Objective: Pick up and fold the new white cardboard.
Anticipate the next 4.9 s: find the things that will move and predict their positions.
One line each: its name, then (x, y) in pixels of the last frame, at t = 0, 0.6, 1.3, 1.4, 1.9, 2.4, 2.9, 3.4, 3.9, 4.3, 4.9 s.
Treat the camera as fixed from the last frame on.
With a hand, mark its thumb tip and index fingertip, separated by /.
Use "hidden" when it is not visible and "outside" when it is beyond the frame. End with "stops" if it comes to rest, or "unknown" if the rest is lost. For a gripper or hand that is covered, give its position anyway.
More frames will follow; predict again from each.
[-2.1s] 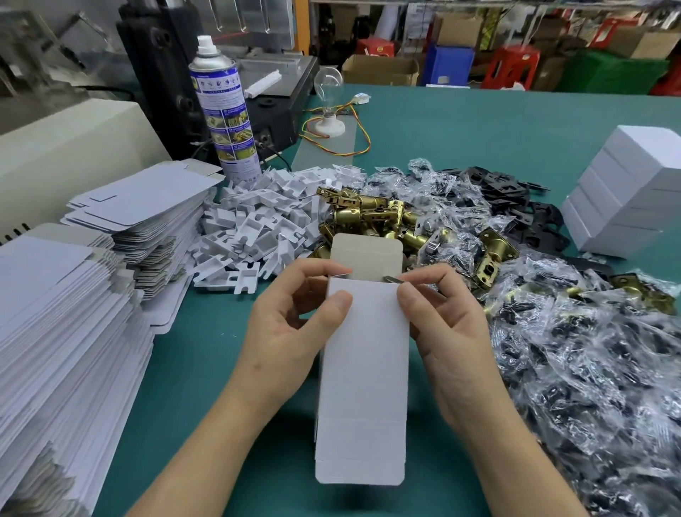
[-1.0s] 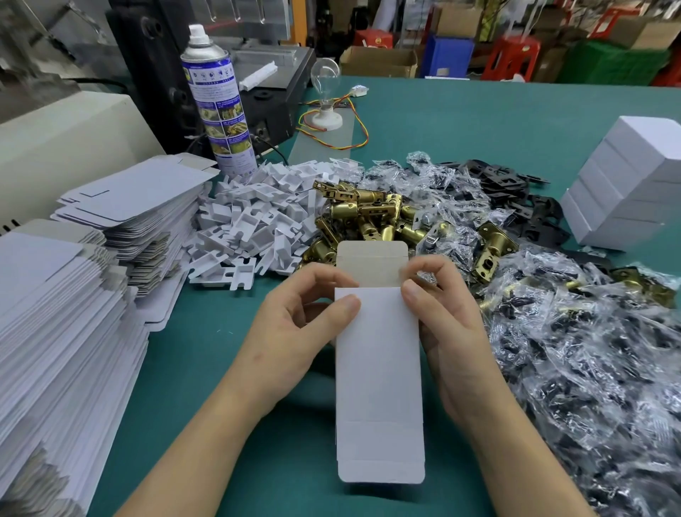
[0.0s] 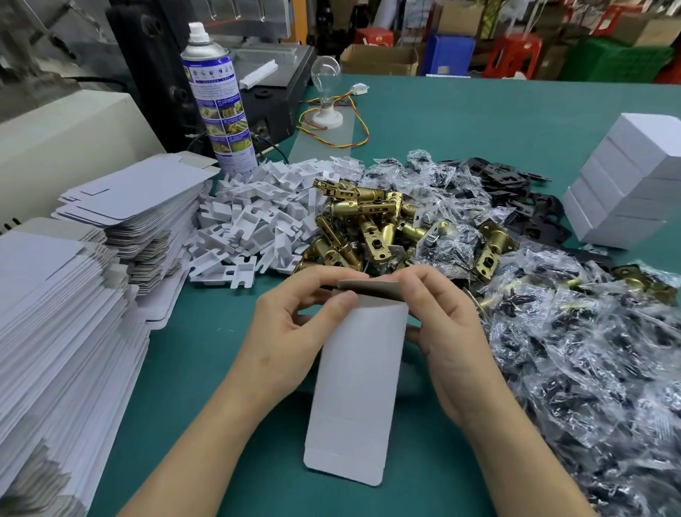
white cardboard box: (358, 378) (375, 394) (367, 373) (366, 371) (371, 374) (370, 384) (372, 394) (373, 396) (374, 398) (373, 399) (381, 381)
left hand: (349, 293)/(365, 275) (346, 291)/(352, 296) (329, 277)/(338, 272) (327, 275)/(338, 267) (328, 279)/(335, 277) (334, 283)/(344, 275) (339, 287)/(342, 291) (339, 289)/(339, 295) (337, 292)/(339, 297) (337, 291)/(336, 301) (340, 284)/(361, 268)
right hand: (399, 275)/(377, 287) (378, 299)/(373, 289) (369, 307)/(363, 282) (366, 306)/(361, 281) (364, 304)/(370, 287) (363, 308)/(362, 295) (355, 314)/(356, 304) (358, 314)/(359, 306) (353, 315)/(357, 306) (349, 316)/(355, 302) (373, 293)/(368, 264)

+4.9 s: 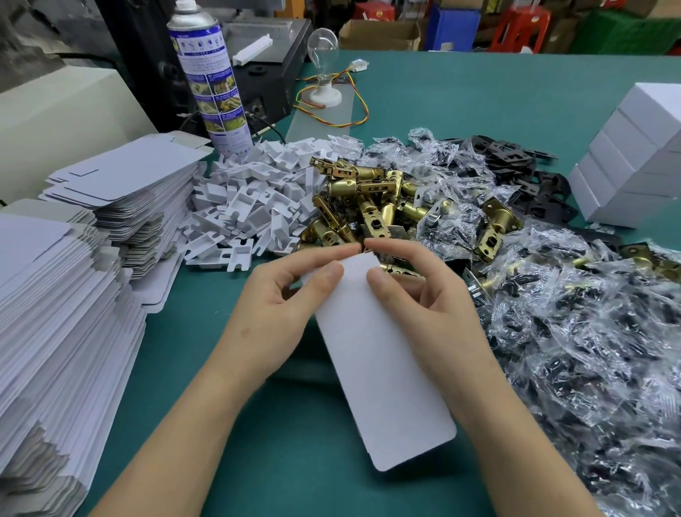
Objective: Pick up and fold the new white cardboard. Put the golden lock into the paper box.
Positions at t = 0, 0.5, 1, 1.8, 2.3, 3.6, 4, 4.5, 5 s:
white cardboard box: (380, 362) (389, 357) (390, 366) (336, 260) (346, 290) (355, 320) (354, 320) (354, 313) (354, 295)
golden lock latch: hidden hidden hidden hidden hidden (367, 266) (344, 244) (307, 210) (379, 228)
left hand: (337, 264)/(359, 247) (335, 256)/(353, 252) (332, 264)/(358, 257) (297, 276)/(321, 279) (253, 258)/(233, 234) (340, 356)/(363, 306) (344, 347)/(366, 296) (346, 334)/(363, 297) (351, 312)/(362, 280)
right hand: (371, 272)/(367, 243) (388, 263)/(384, 251) (385, 268)/(378, 258) (359, 307)/(360, 274) (360, 336)/(356, 291) (368, 230)/(357, 228) (331, 259)/(340, 230) (320, 163)/(339, 167) (433, 187)/(443, 208)

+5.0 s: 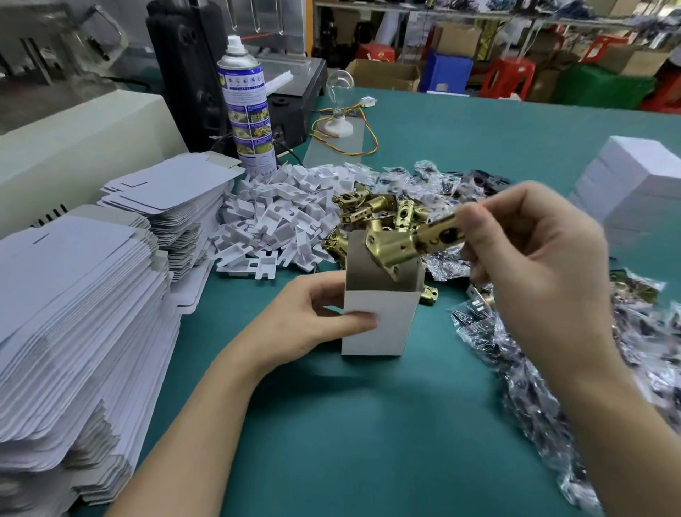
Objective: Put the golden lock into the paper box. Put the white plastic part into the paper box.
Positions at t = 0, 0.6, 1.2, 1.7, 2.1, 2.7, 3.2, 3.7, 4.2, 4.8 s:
white cardboard box: (381, 301) (383, 305) (385, 307) (387, 311) (386, 307) (386, 308) (384, 307) (384, 309) (396, 316) (386, 308)
white plastic part: hidden hidden hidden hidden hidden (258, 264) (332, 245) (378, 244) (395, 284) hidden
left hand: (378, 316)/(388, 289) (378, 322)/(389, 301) (374, 327)/(386, 299) (245, 264)/(260, 246) (248, 272)/(256, 262) (287, 252)/(286, 217) (346, 238)/(330, 220) (393, 231)/(390, 217) (418, 278)/(395, 276) (387, 325)/(370, 246)
right hand: (459, 212)/(466, 229) (371, 276)/(395, 263) (431, 246)/(423, 239) (365, 337)/(387, 283) (374, 336)/(394, 280) (375, 336)/(396, 280) (376, 336)/(393, 286) (374, 336)/(393, 286) (374, 331)/(392, 279) (377, 330)/(396, 281)

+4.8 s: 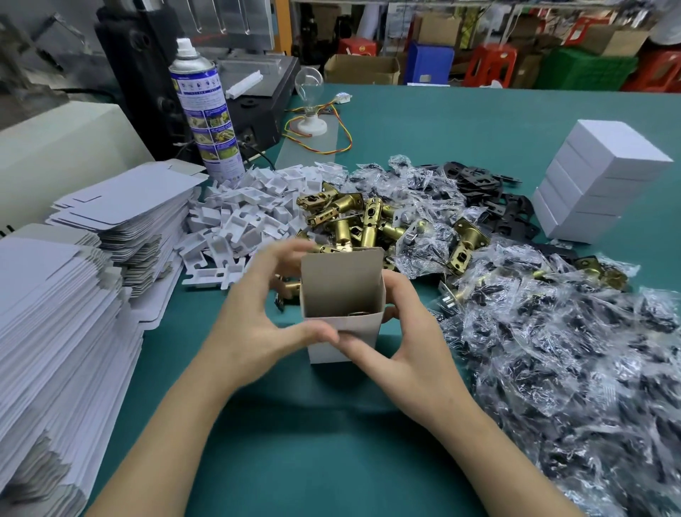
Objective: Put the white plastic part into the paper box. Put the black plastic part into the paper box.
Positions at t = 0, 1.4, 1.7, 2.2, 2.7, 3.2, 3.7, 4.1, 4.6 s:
white cardboard box: (343, 312) (358, 306) stops
black plastic plate: hidden hidden hidden hidden hidden hidden (489, 153) (398, 207) (400, 240)
left hand: (341, 331)/(322, 250) (372, 349)/(365, 316) (373, 349)/(366, 316) (372, 350)/(366, 317) (372, 348)/(366, 316) (369, 351)/(363, 316) (372, 354)/(366, 317) (371, 350)/(366, 317) (373, 345)/(370, 309)
right hand: (336, 336)/(354, 283) (442, 192)/(437, 197) (436, 198)/(435, 200) (486, 182)/(467, 178) (494, 210)/(486, 190) (510, 216)/(498, 208) (498, 143)/(502, 145) (413, 191)/(398, 188) (392, 248)/(398, 234)

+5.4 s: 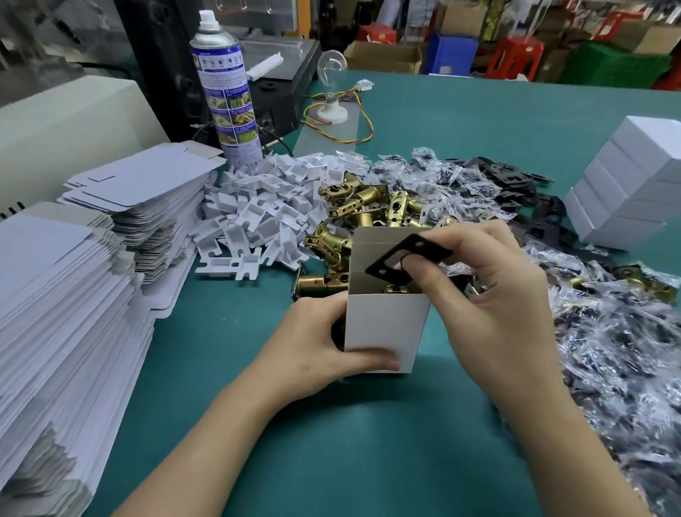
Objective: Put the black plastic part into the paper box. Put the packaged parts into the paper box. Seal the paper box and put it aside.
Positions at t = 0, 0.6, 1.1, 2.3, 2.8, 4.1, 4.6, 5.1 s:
black plastic plate: (408, 260) (367, 282) hidden hidden hidden hidden hidden hidden
small clear bag of parts: hidden hidden hidden hidden hidden (371, 296) (382, 298) (392, 300)
left hand: (404, 360)/(400, 308) (398, 358)/(387, 324) (399, 355)/(395, 312) (400, 364)/(401, 318) (401, 362)/(401, 315) (399, 358)/(394, 323) (370, 299)/(347, 246) (372, 298)/(369, 280)
right hand: (412, 260)/(409, 245) (380, 275)/(358, 268) (387, 273)/(375, 261) (445, 287)/(422, 253) (452, 278)/(431, 246) (396, 278)/(382, 272) (445, 246)/(428, 250) (417, 300)/(395, 275)

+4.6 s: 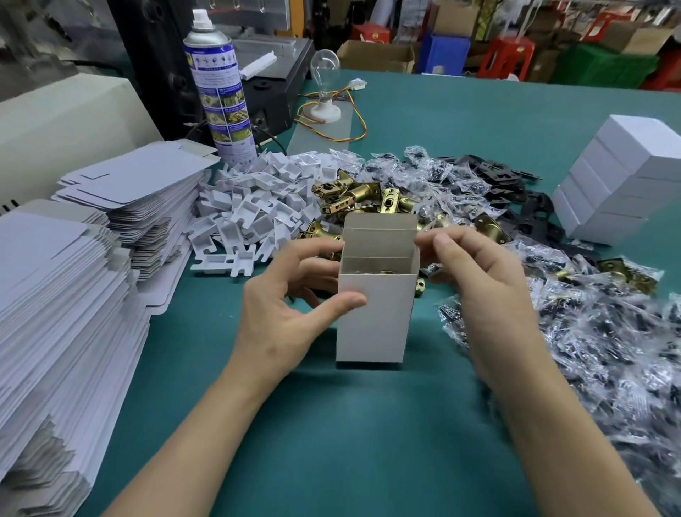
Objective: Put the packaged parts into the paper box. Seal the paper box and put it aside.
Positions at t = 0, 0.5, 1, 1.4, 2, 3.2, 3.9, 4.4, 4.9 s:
white cardboard box: (376, 293) (381, 305) (379, 303) (377, 300) (375, 310) (376, 312) stops
left hand: (363, 291)/(340, 241) (364, 291)/(362, 273) (358, 280)/(359, 282) (354, 273)/(360, 262) (351, 270)/(340, 246) (360, 278)/(368, 257) (350, 270)/(369, 256) (351, 269)/(367, 260) (361, 276)/(368, 262)
right hand: (435, 240)/(418, 244) (408, 292)/(387, 269) (409, 278)/(396, 248) (402, 270)/(387, 236) (402, 265)/(383, 263) (388, 275)/(372, 261) (400, 270)/(388, 261) (400, 272)/(386, 262) (398, 279)/(389, 272)

